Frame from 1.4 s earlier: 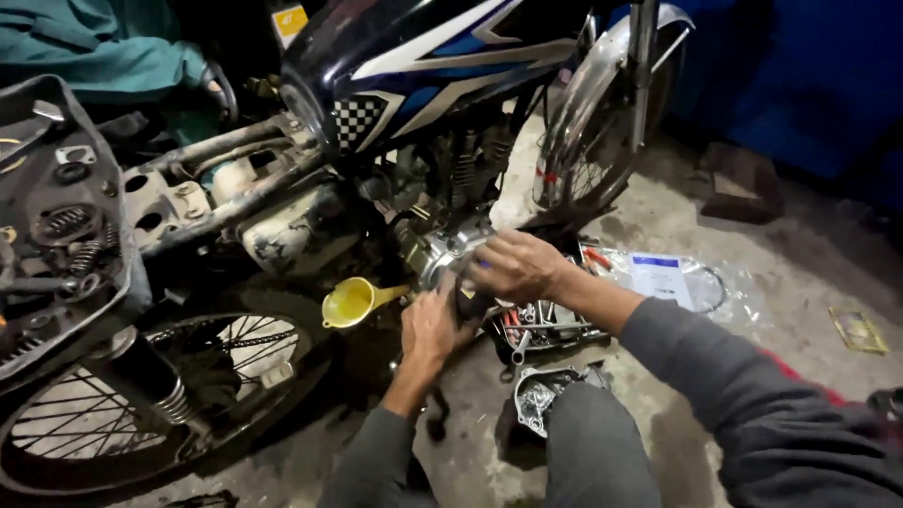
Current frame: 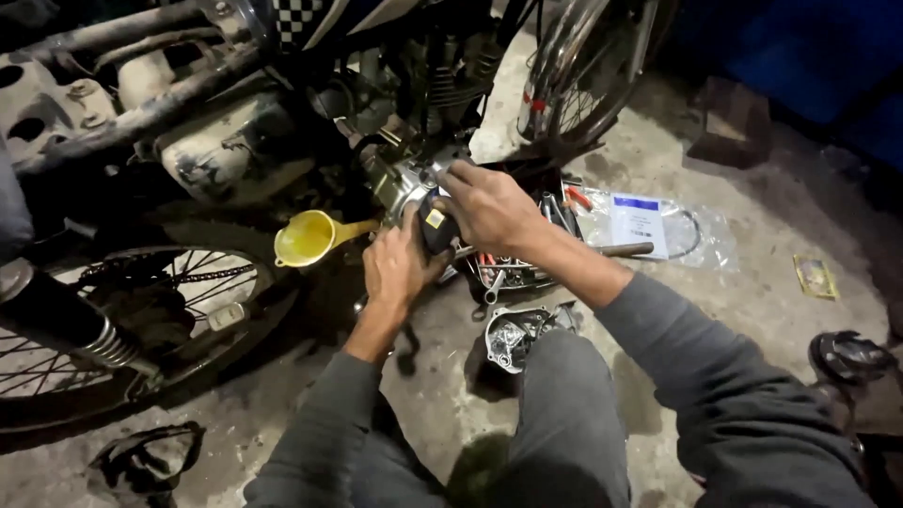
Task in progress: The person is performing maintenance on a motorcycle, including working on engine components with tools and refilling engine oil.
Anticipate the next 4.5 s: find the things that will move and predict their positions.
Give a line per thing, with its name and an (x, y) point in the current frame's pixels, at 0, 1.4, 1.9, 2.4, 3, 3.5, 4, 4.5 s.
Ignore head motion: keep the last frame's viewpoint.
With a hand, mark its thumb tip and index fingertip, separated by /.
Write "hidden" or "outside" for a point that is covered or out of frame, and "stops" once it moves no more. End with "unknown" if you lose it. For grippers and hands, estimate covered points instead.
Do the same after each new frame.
black oil bottle: (436, 226) (432, 221) (437, 215) (437, 217) (438, 212) (438, 215) (431, 217) (415, 216)
blue bottle cap: hidden hidden hidden hidden (501, 165) (501, 190) (544, 219) (543, 290)
left hand: (445, 261)/(414, 211) (447, 257)/(408, 207) (451, 251)/(408, 210) (449, 256)/(406, 206) (452, 248)/(409, 210) (451, 245)/(408, 212) (447, 239)/(401, 213) (446, 240)/(385, 220)
right hand: (435, 201)/(436, 189) (457, 204)/(451, 197) (452, 192)/(460, 188) (437, 192)/(446, 182) (480, 146)/(494, 145) (481, 202)/(491, 189) (534, 231)/(548, 222) (543, 296)/(537, 292)

